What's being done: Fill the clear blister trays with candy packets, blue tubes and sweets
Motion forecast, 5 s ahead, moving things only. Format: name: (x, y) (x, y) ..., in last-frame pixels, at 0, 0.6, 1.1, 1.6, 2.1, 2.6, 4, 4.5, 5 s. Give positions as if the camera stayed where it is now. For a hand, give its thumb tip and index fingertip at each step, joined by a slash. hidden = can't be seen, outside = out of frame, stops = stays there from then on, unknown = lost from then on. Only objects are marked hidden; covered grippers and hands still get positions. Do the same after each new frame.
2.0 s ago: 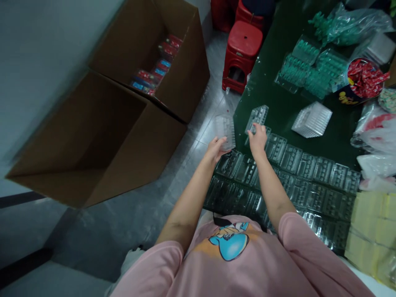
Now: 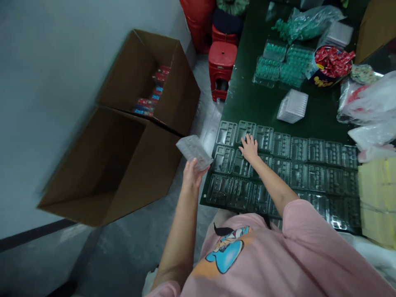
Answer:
handful of clear blister trays: (194, 153) (180, 144) (180, 135) (190, 114) (215, 92) (233, 84) (298, 84) (255, 4) (248, 22)
thick stack of clear blister trays: (293, 106) (293, 106) (293, 106) (293, 106) (293, 106) (293, 106) (289, 100) (255, 27) (243, 41)
left hand: (198, 158)/(196, 157) (180, 150)/(181, 149) (178, 143)/(179, 141) (187, 123)/(189, 119) (207, 95)/(211, 96) (230, 90)/(231, 88) (297, 79)/(294, 87) outside/(252, 7) (244, 16)/(244, 23)
right hand: (240, 146)/(242, 137) (223, 148)/(225, 142) (182, 148)/(186, 146) (183, 129)/(187, 128) (209, 103)/(213, 105) (223, 89)/(229, 93) (292, 121)/(287, 123) (258, 47)/(258, 58) (247, 54)/(252, 67)

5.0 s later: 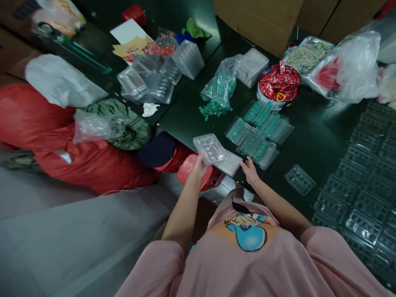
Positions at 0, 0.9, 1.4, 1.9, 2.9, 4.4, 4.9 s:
handful of clear blister trays: (209, 148) (295, 163) (299, 148) (289, 148) (296, 141) (299, 151) (298, 150)
thick stack of clear blister trays: (228, 163) (219, 157) stops
clear blister tray: (300, 180) (300, 180) (300, 180) (300, 180) (311, 135) (332, 119) (332, 119)
clear blister tray: hidden hidden (316, 150) (307, 153) (346, 106) stops
crumpled white plastic bag: (359, 66) (359, 66) (359, 66) (359, 66) (359, 66) hidden (347, 59)
left hand: (204, 152)/(207, 151) (299, 175)/(291, 167) (302, 155)/(293, 150) (292, 150)/(284, 148) (298, 143)/(291, 142) (295, 151)/(295, 151) (296, 151)/(294, 151)
right hand: (242, 161)/(245, 155) (294, 180)/(292, 177) (329, 168)/(326, 167) (326, 153)/(325, 150) (309, 149)/(310, 131) unknown

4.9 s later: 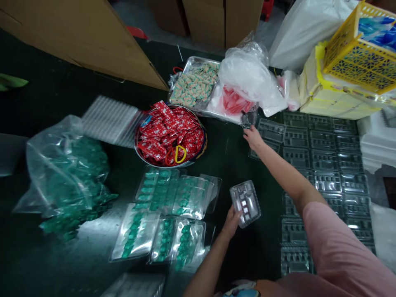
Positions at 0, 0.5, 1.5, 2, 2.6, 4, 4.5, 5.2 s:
handful of clear blister trays: (245, 204) (245, 202) (254, 206) (254, 220) (247, 217) (238, 219) (239, 213) (244, 216)
clear blister tray: (262, 151) (262, 151) (262, 151) (262, 151) (262, 151) (263, 148) (262, 151) (272, 152)
clear blister tray: hidden hidden hidden hidden (267, 237) (272, 183) (272, 183) (271, 179)
left hand: (241, 211)/(242, 202) (241, 208)/(242, 200) (263, 221)/(253, 210) (263, 234)/(252, 220) (249, 227)/(241, 216) (241, 225)/(235, 216) (241, 220)/(236, 213) (247, 223)/(242, 214)

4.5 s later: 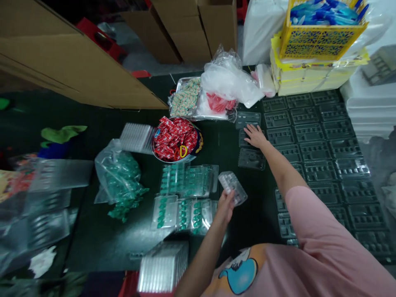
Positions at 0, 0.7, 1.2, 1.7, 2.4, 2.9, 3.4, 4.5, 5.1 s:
handful of clear blister trays: (233, 188) (237, 189) (241, 193) (244, 203) (229, 211) (236, 207) (242, 208) (228, 230) (237, 228)
clear blister tray: (249, 138) (257, 136) stops
clear blister tray: (252, 159) (257, 158) (261, 156) stops
clear blister tray: hidden hidden hidden hidden (252, 186) (257, 176) (262, 178) stops
clear blister tray: hidden hidden hidden hidden hidden hidden hidden (253, 204) (259, 198)
left hand: (233, 192)/(232, 189) (238, 192)/(236, 189) (248, 198)/(243, 195) (250, 211)/(245, 204) (234, 210)/(230, 210) (241, 208)/(237, 207) (249, 212)/(244, 209) (236, 231)/(231, 229) (242, 230)/(238, 228)
right hand: (246, 139)/(244, 129) (255, 168)/(245, 163) (247, 206)/(246, 199) (250, 215)/(249, 207) (259, 179)/(258, 172) (263, 183)/(256, 181) (248, 217)/(246, 211) (261, 196)/(258, 190) (264, 206)/(257, 203)

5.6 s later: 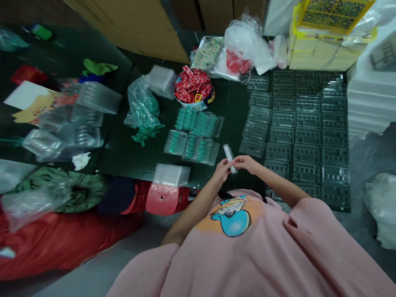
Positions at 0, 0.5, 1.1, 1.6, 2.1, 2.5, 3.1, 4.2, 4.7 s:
handful of clear blister trays: (230, 158) (232, 158) (215, 168) (214, 184) (221, 185) (225, 183) (225, 187) (244, 183) (250, 184)
clear blister tray: hidden hidden (241, 162) (244, 170) (245, 163) (244, 170) (244, 170) (250, 165) (252, 166)
left hand: (235, 160)/(232, 160) (237, 161)/(234, 161) (219, 167)/(217, 167) (218, 183)/(216, 182) (226, 183)/(223, 182) (231, 186)/(229, 183) (229, 191)/(227, 187) (234, 185)/(232, 185) (239, 185)/(236, 183)
right hand: (233, 166)/(232, 163) (234, 166)/(235, 163) (249, 167)/(249, 162) (254, 166)/(253, 162) (250, 171)/(245, 168) (231, 191)/(231, 185) (231, 196)/(231, 190) (251, 181)/(250, 174) (245, 162)/(244, 153)

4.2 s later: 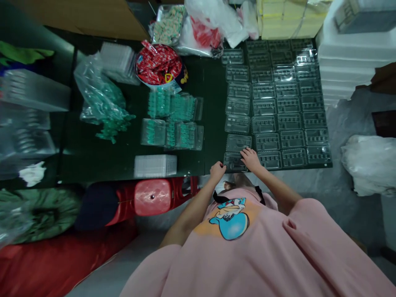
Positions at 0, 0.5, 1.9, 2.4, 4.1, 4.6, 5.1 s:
handful of clear blister trays: (235, 162) (241, 162) (247, 162) stops
thick stack of clear blister trays: (155, 166) (155, 166) (155, 166) (161, 167) (154, 174) (127, 168) (125, 165)
thin stack of clear blister trays: hidden hidden hidden hidden hidden (166, 159) (157, 153)
left hand: (226, 167)/(224, 168) (231, 166)/(228, 165) (162, 180)/(163, 177) (152, 167)/(151, 165) unknown
right hand: (242, 159)/(239, 153) (233, 142)/(229, 133) (202, 141)/(207, 135) (172, 161)/(178, 155) (163, 173)/(170, 169) (167, 162)/(174, 158) (159, 165)/(163, 157)

